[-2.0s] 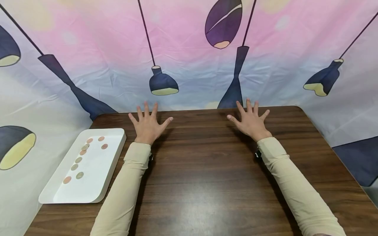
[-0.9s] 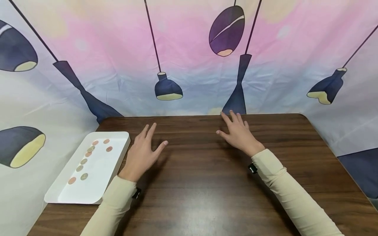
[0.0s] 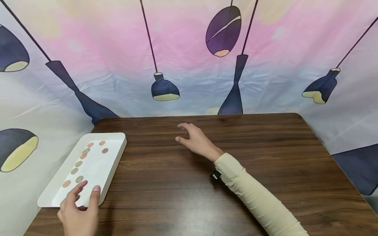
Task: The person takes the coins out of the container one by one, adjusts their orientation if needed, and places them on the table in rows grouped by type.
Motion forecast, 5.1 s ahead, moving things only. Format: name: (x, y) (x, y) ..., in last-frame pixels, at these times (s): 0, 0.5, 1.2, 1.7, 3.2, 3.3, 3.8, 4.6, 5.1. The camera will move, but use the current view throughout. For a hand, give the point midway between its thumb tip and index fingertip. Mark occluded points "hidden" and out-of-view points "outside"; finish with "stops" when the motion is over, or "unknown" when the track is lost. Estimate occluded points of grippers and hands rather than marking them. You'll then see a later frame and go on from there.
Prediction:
white plastic tray: (83, 169) (83, 169) (88, 169) (102, 170) (124, 168) (127, 168) (141, 163) (162, 153) (177, 148)
silver coin: (79, 179) (79, 179) (83, 178) (96, 178) (117, 170) (119, 168) (131, 161) (152, 150) (166, 144)
copper coin: (67, 184) (67, 184) (71, 182) (84, 181) (107, 169) (110, 167) (125, 157) (147, 144) (163, 137)
silver coin: (74, 170) (74, 170) (79, 169) (93, 168) (118, 158) (120, 157) (135, 150) (158, 140) (173, 135)
left hand: (85, 185) (58, 200) (66, 206) (77, 211) (91, 200) (93, 198) (102, 187) (119, 168) (136, 159)
right hand: (171, 132) (157, 135) (148, 139) (138, 136) (159, 140) (161, 141) (176, 147) (194, 148) (207, 148)

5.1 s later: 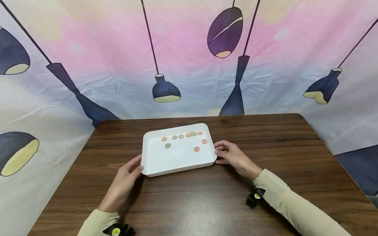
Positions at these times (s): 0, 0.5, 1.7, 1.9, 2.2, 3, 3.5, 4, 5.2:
white plastic tray: (178, 149) (191, 144) (203, 135) (204, 134) stops
silver coin: (168, 146) (180, 140) (192, 131) (193, 130) stops
copper coin: (164, 139) (177, 133) (189, 125) (190, 124) stops
silver coin: (175, 137) (187, 133) (199, 125) stops
left hand: (137, 161) (150, 153) (164, 142) (165, 141) (166, 139) (166, 138) (167, 138) (172, 128) (190, 128)
right hand: (209, 150) (221, 147) (232, 138) (233, 137) (233, 134) (231, 128) stops

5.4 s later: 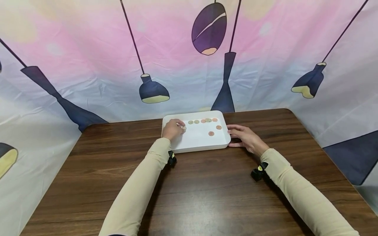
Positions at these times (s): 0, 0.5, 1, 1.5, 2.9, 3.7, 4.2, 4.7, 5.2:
silver coin: (184, 128) (183, 128) (183, 128) (181, 126) (151, 148) (149, 159) (150, 160) (151, 161) (152, 163)
left hand: (180, 128) (179, 128) (179, 128) (178, 126) (150, 151) (146, 162) stops

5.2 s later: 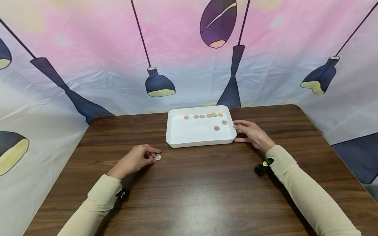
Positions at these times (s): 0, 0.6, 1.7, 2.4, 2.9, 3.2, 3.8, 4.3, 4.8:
copper coin: (186, 117) (186, 117) (187, 117) (193, 124) (195, 128) (195, 128) (195, 126) (193, 126) (192, 125)
left hand: (153, 156) (156, 131) (179, 120) (185, 126) (189, 129) (192, 127) (192, 125) stops

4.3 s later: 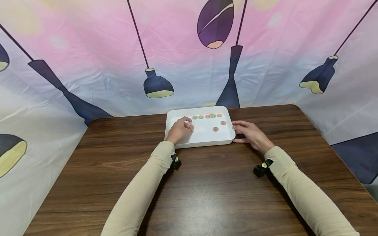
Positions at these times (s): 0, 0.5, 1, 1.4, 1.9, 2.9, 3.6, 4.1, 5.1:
copper coin: (191, 127) (191, 126) (185, 124) (172, 128) (155, 151) (152, 177) stops
left hand: (188, 125) (188, 125) (181, 124) (168, 130) (152, 153) (148, 179) (150, 177) (149, 178) (182, 124)

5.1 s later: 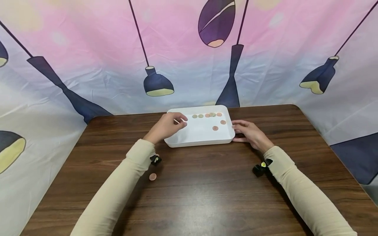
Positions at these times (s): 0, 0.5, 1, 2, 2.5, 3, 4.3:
silver coin: (195, 116) (195, 116) (195, 117) (192, 125) (193, 125) (191, 125) (183, 122)
left hand: (182, 123) (187, 120) (189, 121) (186, 126) (189, 126) (187, 125) (180, 123)

